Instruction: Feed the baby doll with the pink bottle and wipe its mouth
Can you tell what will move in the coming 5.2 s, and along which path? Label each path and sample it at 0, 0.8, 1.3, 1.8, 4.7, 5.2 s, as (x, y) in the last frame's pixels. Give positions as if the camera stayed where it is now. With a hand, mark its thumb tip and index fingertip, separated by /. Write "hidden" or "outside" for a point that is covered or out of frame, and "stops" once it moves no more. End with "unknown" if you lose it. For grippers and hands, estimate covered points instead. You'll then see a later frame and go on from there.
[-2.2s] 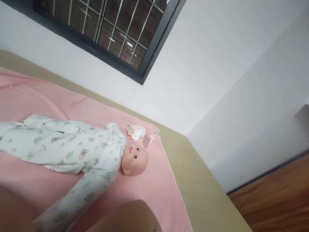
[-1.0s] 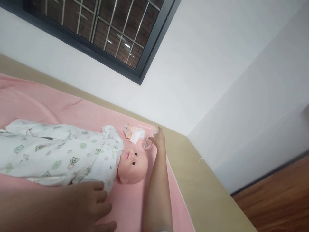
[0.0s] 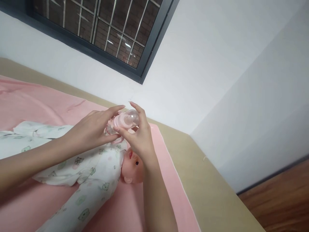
pink baby bottle: (118, 123) (93, 114) (87, 118) stops
clear bottle cap: (132, 118) (154, 135) (151, 139) (154, 143) stops
baby doll in white pajamas: (83, 164) (83, 164) (83, 164) (83, 164) (82, 159) (78, 158)
left hand: (121, 134)/(124, 109) (92, 119)/(94, 109) (83, 123)/(86, 115) (84, 115)/(80, 94) (124, 109)/(123, 113) (82, 114)/(83, 107)
right hand: (115, 126)/(129, 103) (151, 137)/(155, 130) (147, 143)/(155, 137) (152, 138)/(156, 137) (114, 164)/(114, 160) (105, 152)/(104, 146)

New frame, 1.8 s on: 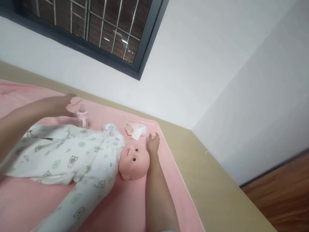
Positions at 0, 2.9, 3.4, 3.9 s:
baby doll in white pajamas: (77, 153) (75, 157) (71, 157) (72, 155)
left hand: (79, 114)/(74, 93) (118, 104)/(118, 110) (76, 112)/(79, 106) (87, 113)/(86, 108)
right hand: (151, 134)/(156, 133) (112, 162)/(112, 157) (103, 150)/(102, 144) (112, 139)/(115, 142)

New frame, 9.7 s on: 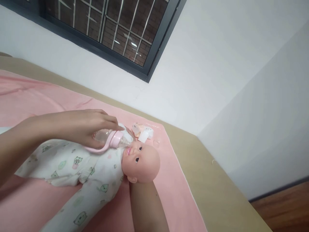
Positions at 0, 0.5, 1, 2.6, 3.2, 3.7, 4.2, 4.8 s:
pink baby bottle: hidden (99, 105) (92, 113) (93, 116) stops
baby doll in white pajamas: hidden (83, 155) (85, 155) hidden (98, 168) (95, 167) stops
white folded tissue: (143, 137) (143, 137) (143, 137) (143, 137) hidden hidden (140, 137) (132, 135)

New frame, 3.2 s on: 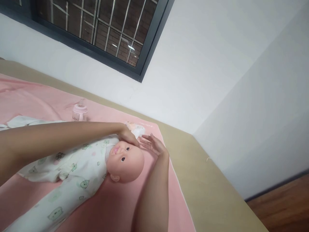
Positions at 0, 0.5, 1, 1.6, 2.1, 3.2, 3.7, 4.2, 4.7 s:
white folded tissue: hidden hidden (131, 136) (120, 132) (113, 148) (116, 145) (119, 144) (119, 148) (120, 147)
left hand: (141, 152)/(136, 160) (135, 146)/(137, 150) (137, 135)/(137, 126) (124, 138)/(120, 136) (117, 151)/(116, 151) (115, 145)/(117, 148) (120, 144)/(121, 145) (120, 148)/(122, 150) (121, 147)/(123, 149)
right hand: (150, 133)/(142, 137) (142, 136)/(137, 138) (145, 134)/(136, 137) (143, 135)/(138, 134) (140, 136)/(138, 134) stops

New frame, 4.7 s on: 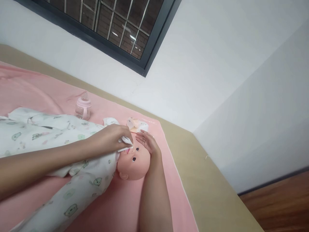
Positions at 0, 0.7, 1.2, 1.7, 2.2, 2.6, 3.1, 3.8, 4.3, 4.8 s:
white folded tissue: (125, 144) (118, 149) (119, 148) (120, 143) (122, 141) (124, 141) (125, 143) (125, 143) (120, 149) (119, 148)
left hand: (129, 145)/(130, 147) (123, 152)/(125, 154) (123, 150)/(125, 153) (124, 144)/(125, 147) (127, 143)/(127, 145) (129, 143)/(129, 144) (130, 145)/(130, 148) (131, 143)/(132, 144) (124, 150)/(123, 151) (122, 148)/(120, 150)

